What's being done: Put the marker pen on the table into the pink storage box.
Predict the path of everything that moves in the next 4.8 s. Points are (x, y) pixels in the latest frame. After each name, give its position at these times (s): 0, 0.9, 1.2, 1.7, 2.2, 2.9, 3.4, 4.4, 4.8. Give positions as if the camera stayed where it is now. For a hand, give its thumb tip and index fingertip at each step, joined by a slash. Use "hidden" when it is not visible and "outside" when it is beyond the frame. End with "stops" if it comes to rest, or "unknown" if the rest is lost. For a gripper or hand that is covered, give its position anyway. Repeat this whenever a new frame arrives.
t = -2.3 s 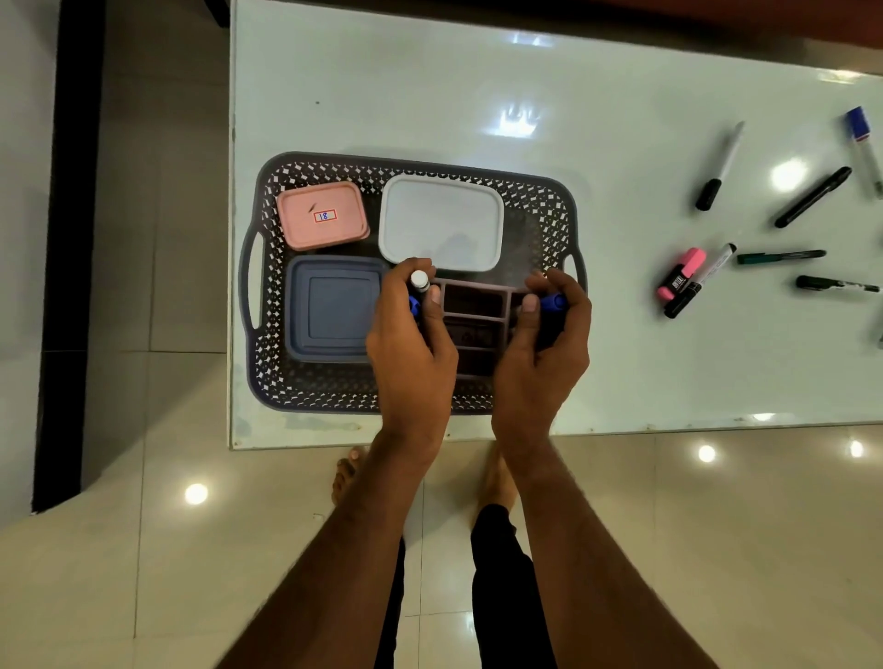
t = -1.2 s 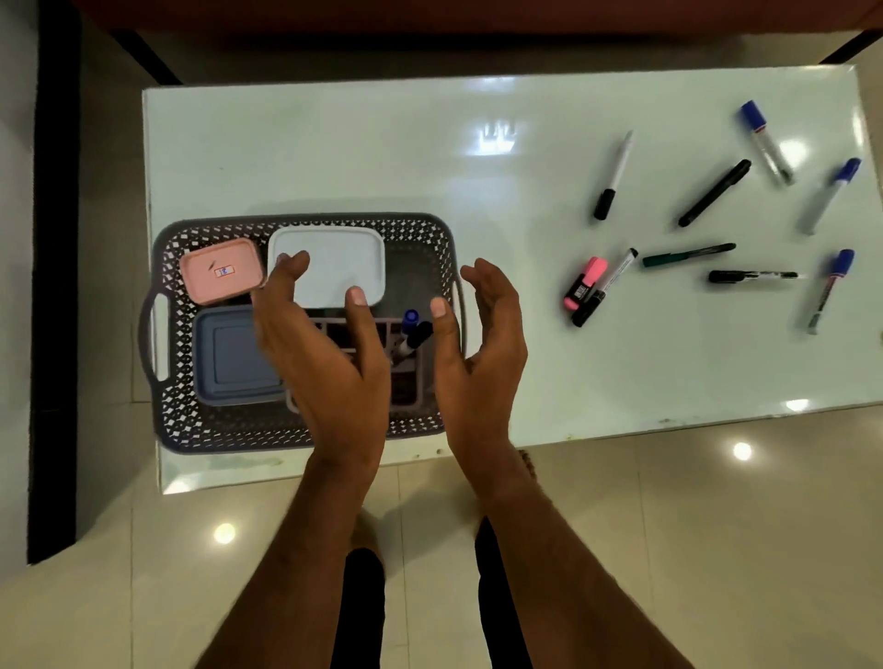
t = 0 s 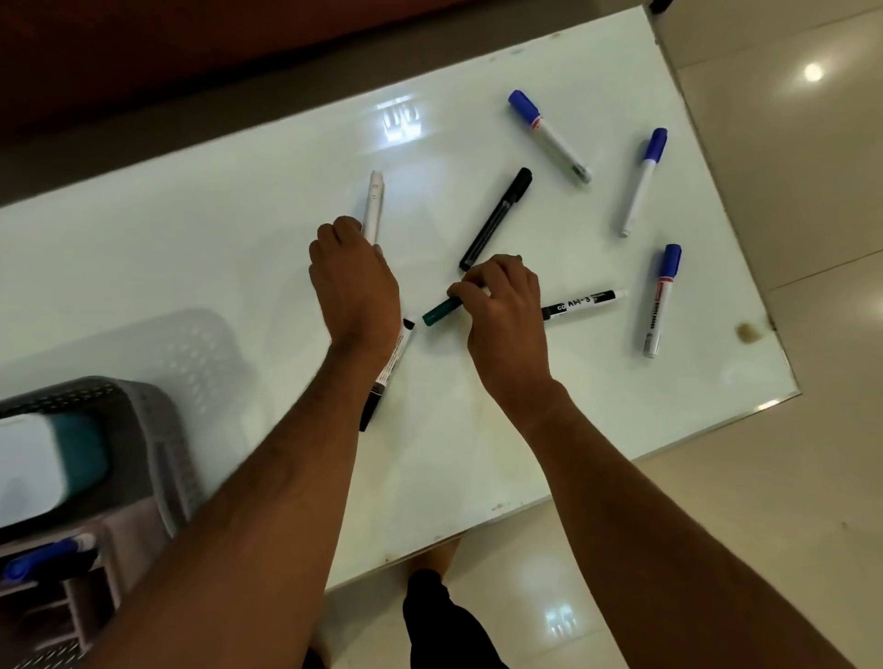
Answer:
white marker with black cap: (373, 218) (498, 201) (440, 214) (188, 347) outside outside outside outside outside
black marker: (495, 218) (504, 209) (455, 215) (215, 347) outside outside outside outside outside
green marker: (455, 303) (585, 284) (562, 279) (349, 373) outside outside (50, 655) (101, 600) (87, 582)
white labelled marker with black cap: (577, 303) (569, 291) (541, 284) (348, 338) outside outside (38, 640) (77, 591) (60, 577)
left hand: (369, 249)/(357, 234) (490, 228)/(472, 221) (428, 251)/(433, 257) (226, 398)/(223, 369) outside outside outside outside outside
right hand: (490, 304)/(465, 293) (567, 293)/(573, 311) (546, 290)/(541, 297) (333, 379)/(324, 351) outside outside (32, 655)/outside (60, 621)/(57, 589) (58, 618)/(58, 585)

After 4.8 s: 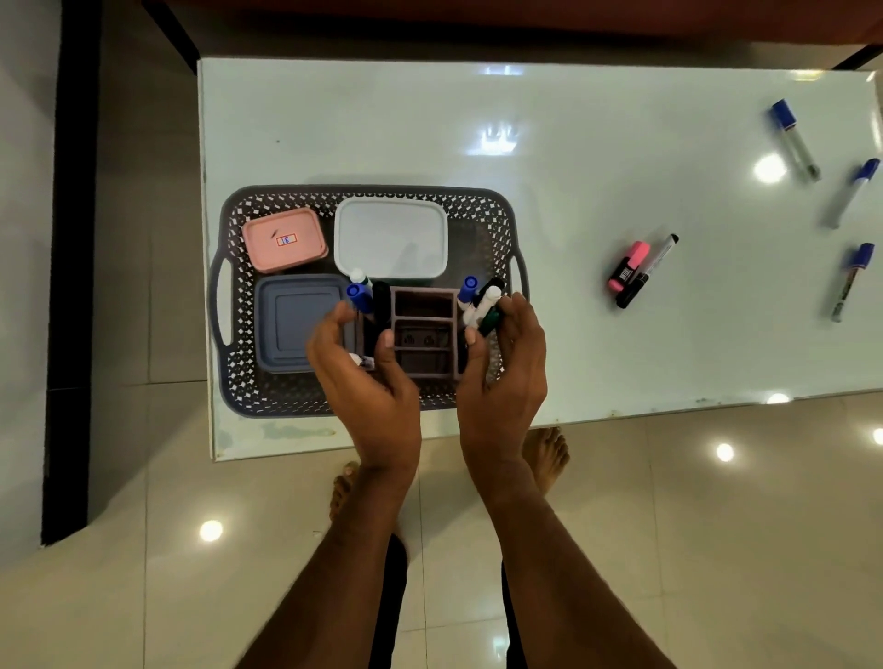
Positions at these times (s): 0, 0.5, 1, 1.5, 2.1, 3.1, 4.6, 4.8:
slim white marker with black ends: (647, 270) (647, 270) (647, 270) (634, 274) (721, 216) (785, 139) (350, 272) (363, 276)
white marker with blue cap: (795, 139) (795, 139) (795, 139) (795, 139) (795, 139) (798, 148) (372, 266) (382, 268)
white marker with blue cap: (854, 193) (854, 193) (854, 193) (854, 193) (854, 193) (855, 194) (481, 217) (466, 270)
white marker with blue cap: (851, 281) (851, 281) (851, 281) (851, 281) (871, 256) (853, 201) (503, 230) (486, 280)
left hand: (376, 331)/(339, 313) (461, 278)/(415, 257) (700, 236)/(690, 214) (681, 257)/(687, 232) (740, 217)/(749, 195) (815, 151)/(790, 148) (378, 261)/(382, 238) (389, 271)/(386, 247)
right hand: (485, 332)/(519, 299) (568, 296)/(603, 268) (771, 278)/(804, 261) (852, 279)/(877, 269) (869, 266)/outside (843, 207)/(849, 209) (480, 236)/(477, 205) (463, 284)/(466, 256)

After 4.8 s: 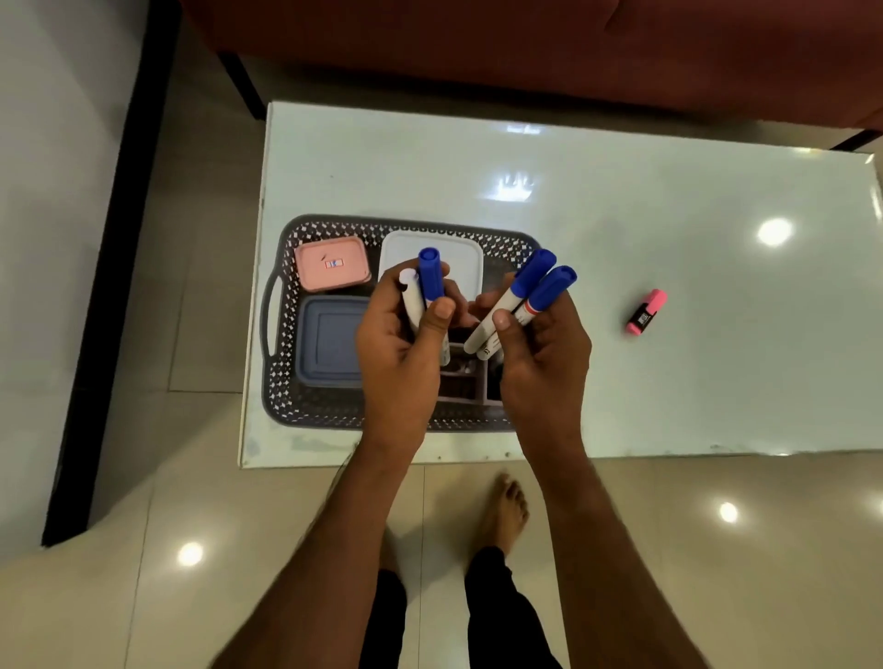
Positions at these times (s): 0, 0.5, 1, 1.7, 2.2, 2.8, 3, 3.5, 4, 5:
slim white marker with black ends: (413, 299) (431, 298) (423, 320) hidden hidden hidden (436, 382) hidden hidden (431, 385)
white marker with blue cap: (433, 294) (449, 294) (443, 325) (451, 357) (452, 352) (450, 375) (451, 376) (453, 380) stops
white marker with blue cap: (509, 301) (513, 320) (494, 345) (493, 359) (478, 369) (475, 377) (472, 381) hidden hidden (466, 383)
white marker with blue cap: (526, 312) (530, 330) (511, 353) (512, 364) (496, 371) (490, 377) (489, 381) hidden hidden (484, 386)
left hand: (442, 296)/(441, 275) (451, 290)/(460, 282) (429, 314)/(453, 324) (427, 326)/(459, 348) (431, 330)/(457, 346) (458, 365)/(470, 363) (455, 374)/(463, 359) (455, 364)/(458, 346) (471, 368)/(460, 339) (691, 295)/(666, 269)
right hand: (504, 314)/(510, 288) (506, 335)/(517, 312) (484, 363)/(497, 336) (485, 375)/(491, 343) (482, 385)/(489, 329) (477, 389)/(480, 331) (475, 390)/(476, 333) (465, 393)/(469, 343) (479, 391)/(490, 336) (696, 315)/(726, 283)

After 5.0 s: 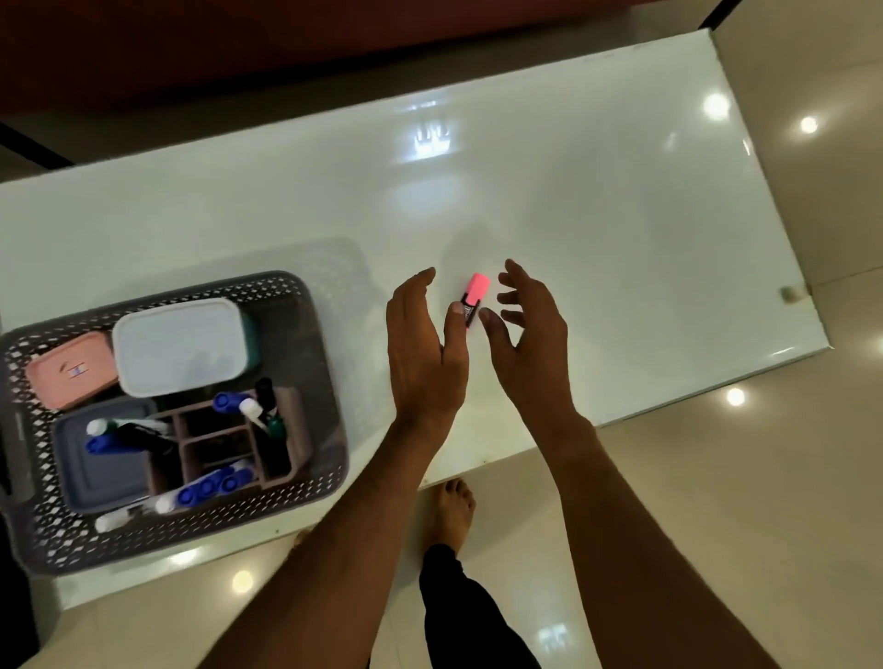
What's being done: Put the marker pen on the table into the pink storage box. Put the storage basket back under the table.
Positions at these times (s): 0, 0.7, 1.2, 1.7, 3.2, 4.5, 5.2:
grey perforated storage basket: (168, 421) (168, 421) (168, 421) (168, 421) (168, 421) (174, 413) (186, 411)
pink highlighter: (472, 298) (473, 292) (364, 263) (168, 346) (269, 387) (293, 386) (293, 386)
left hand: (456, 299)/(435, 270) (462, 284)/(460, 271) (324, 281)/(322, 248) (83, 390)/(90, 355) (171, 430)/(178, 403) (8, 447)/(18, 409) (27, 449)/(37, 408)
right hand: (488, 310)/(510, 264) (476, 301)/(484, 269) (365, 285)/(362, 242) (134, 382)/(97, 334) (215, 412)/(212, 400) (310, 378)/(322, 329) (313, 386)/(302, 349)

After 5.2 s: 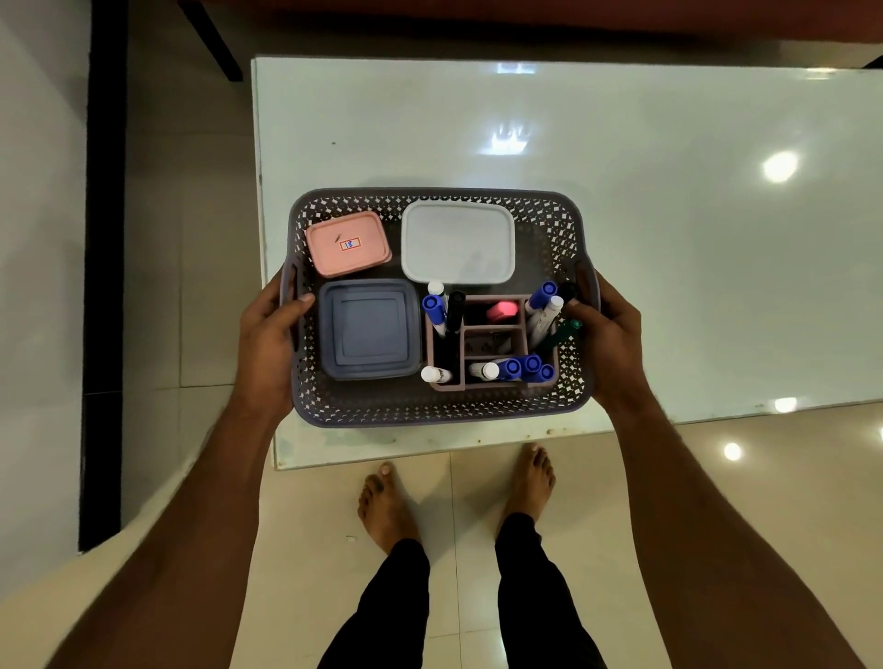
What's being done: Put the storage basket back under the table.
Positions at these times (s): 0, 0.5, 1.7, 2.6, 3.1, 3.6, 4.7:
grey perforated storage basket: (440, 306) (438, 328) (472, 634) (443, 462) (439, 423) (438, 408) (438, 415)
left hand: (309, 305)/(312, 271) (293, 325)/(297, 284) (350, 651)/(348, 603) (364, 466)/(366, 439) (367, 420)/(372, 400) (366, 401)/(374, 388) (437, 443)/(410, 417)
right hand: (570, 307)/(565, 272) (580, 327)/(574, 287) (591, 608)/(583, 568) (522, 449)/(515, 429) (512, 409)/(503, 393) (511, 384)/(499, 378) (452, 437)/(486, 421)

